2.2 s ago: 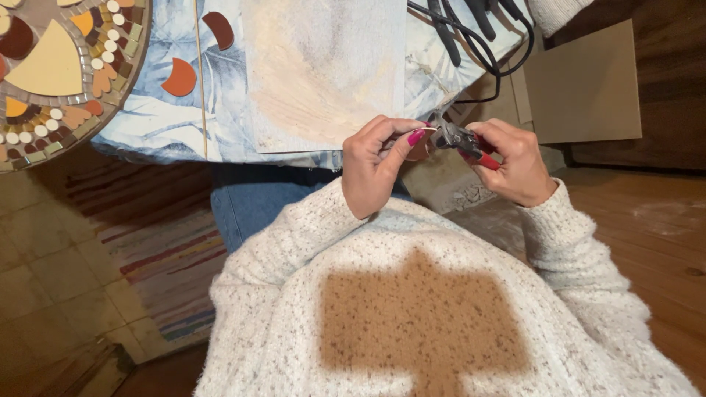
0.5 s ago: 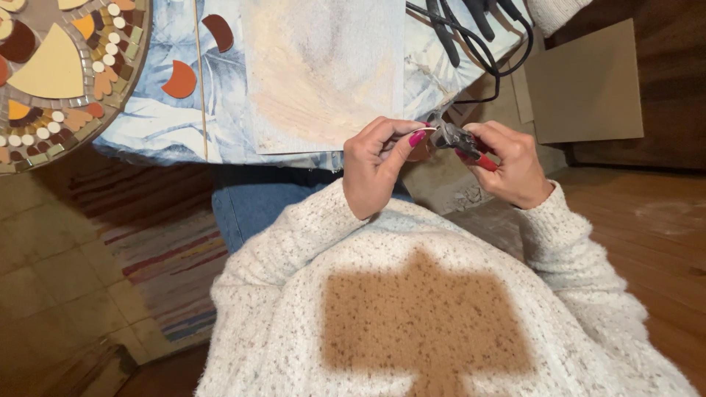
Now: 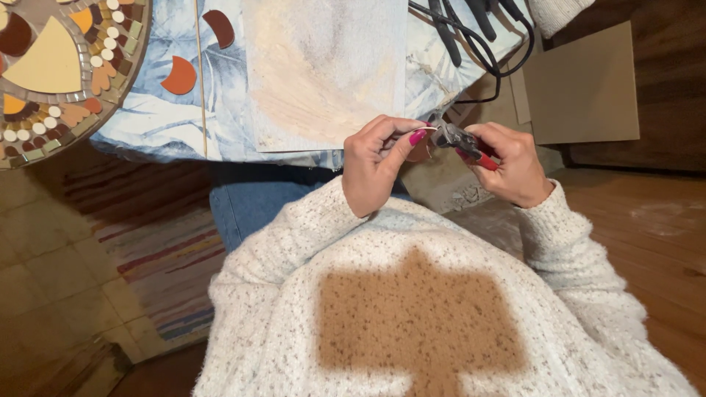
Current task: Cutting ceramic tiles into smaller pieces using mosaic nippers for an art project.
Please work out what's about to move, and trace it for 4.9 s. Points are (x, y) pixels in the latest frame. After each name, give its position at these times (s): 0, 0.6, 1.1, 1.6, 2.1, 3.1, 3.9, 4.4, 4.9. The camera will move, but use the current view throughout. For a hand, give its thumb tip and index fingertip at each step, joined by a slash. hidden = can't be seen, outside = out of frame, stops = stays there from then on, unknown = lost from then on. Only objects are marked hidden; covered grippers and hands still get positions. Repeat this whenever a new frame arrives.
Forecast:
dark brown curved ceramic tile: (419, 143) (420, 144) (420, 144) (421, 145) (422, 146) (394, 126) (390, 120) (399, 123) (397, 123)
left hand: (418, 132)/(423, 126) (419, 132)/(423, 126) (418, 132)/(424, 127) (419, 133)/(424, 127) (420, 133)/(426, 129) (369, 99)/(396, 99) (322, 106)/(387, 88) (394, 122)/(398, 86) (393, 144)/(398, 88)

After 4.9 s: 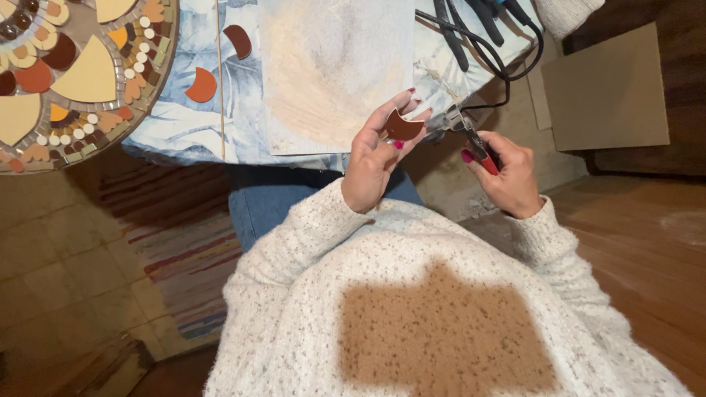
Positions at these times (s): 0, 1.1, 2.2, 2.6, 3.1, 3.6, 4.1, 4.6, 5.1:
dark brown curved ceramic tile: (404, 127) (418, 143) stops
red-handled mosaic nippers: (472, 139) (468, 142) (463, 147) stops
left hand: (400, 147)/(405, 93) (416, 140)/(417, 123) (420, 141)/(422, 124) (421, 143)/(422, 128) stops
right hand: (464, 159)/(470, 141) (464, 159)/(466, 143) (454, 165)/(459, 145) (450, 165)/(457, 147) (449, 165)/(454, 147) (449, 162)/(455, 145) (451, 164)/(458, 145) stops

